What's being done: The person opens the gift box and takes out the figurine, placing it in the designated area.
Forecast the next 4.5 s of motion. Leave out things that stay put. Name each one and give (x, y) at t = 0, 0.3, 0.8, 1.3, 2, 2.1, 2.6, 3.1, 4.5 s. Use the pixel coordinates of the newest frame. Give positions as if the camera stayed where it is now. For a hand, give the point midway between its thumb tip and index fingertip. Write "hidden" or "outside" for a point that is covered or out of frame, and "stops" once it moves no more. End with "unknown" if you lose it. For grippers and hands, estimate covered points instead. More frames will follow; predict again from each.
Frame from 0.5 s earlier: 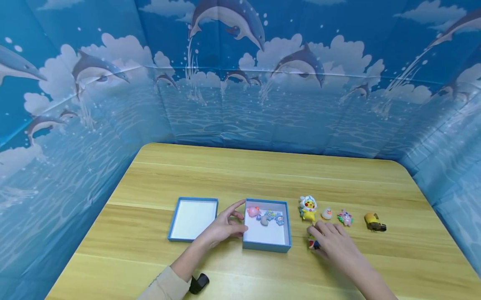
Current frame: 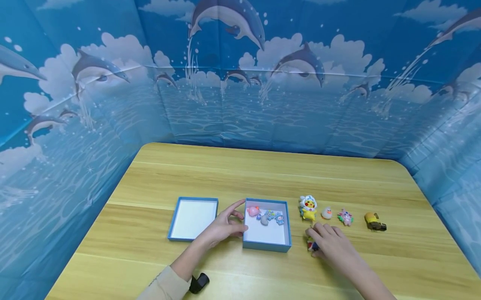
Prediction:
right hand: (316, 245) (314, 244) (314, 243) (313, 239) (288, 217) (284, 216) (268, 217) (262, 215) (259, 216)

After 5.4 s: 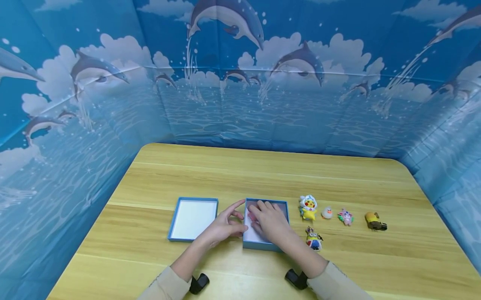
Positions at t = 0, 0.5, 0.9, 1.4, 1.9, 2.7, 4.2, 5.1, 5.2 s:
round pink figurine: (253, 213) (252, 214) (252, 214) (252, 217) (257, 217) (288, 217) (332, 240) stops
right hand: (257, 217) (257, 214) (258, 214) (257, 215) (262, 214) (295, 218) (337, 240) stops

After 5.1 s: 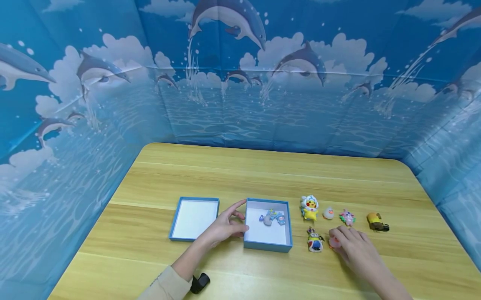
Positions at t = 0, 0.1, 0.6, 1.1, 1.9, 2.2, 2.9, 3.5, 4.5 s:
right hand: (339, 242) (339, 242) (339, 244) (339, 243) (337, 241) (337, 241) (329, 229) (291, 221) (272, 219)

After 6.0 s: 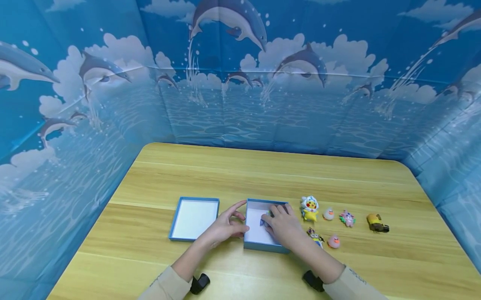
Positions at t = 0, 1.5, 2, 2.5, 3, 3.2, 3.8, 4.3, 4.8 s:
blue-gray dragon figurine: (265, 220) (263, 220) (273, 217) (298, 216) (325, 215) (337, 216) (364, 224) (362, 236) (354, 241)
right hand: (271, 222) (269, 218) (278, 214) (302, 212) (331, 212) (343, 215) (368, 222) (367, 235) (360, 242)

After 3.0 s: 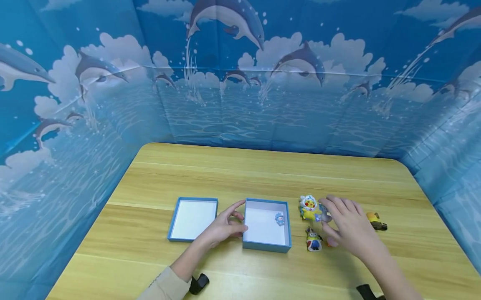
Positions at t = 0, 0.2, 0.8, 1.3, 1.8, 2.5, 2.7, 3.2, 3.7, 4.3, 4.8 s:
blue-gray dragon figurine: (323, 214) (335, 215) (362, 223) (360, 235) (353, 240) stops
right hand: (329, 211) (341, 213) (366, 220) (365, 233) (359, 240) (357, 241) (357, 241) (356, 242) (357, 241) (353, 223) (318, 213)

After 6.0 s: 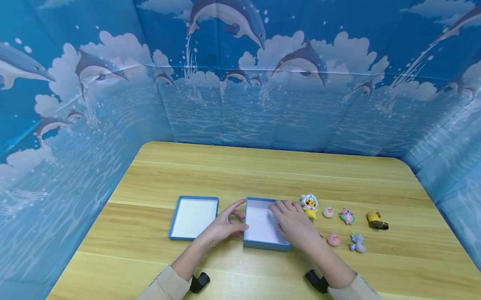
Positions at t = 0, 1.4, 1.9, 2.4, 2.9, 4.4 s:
right hand: (280, 216) (284, 215) (284, 216) (283, 216) (278, 215) (329, 210)

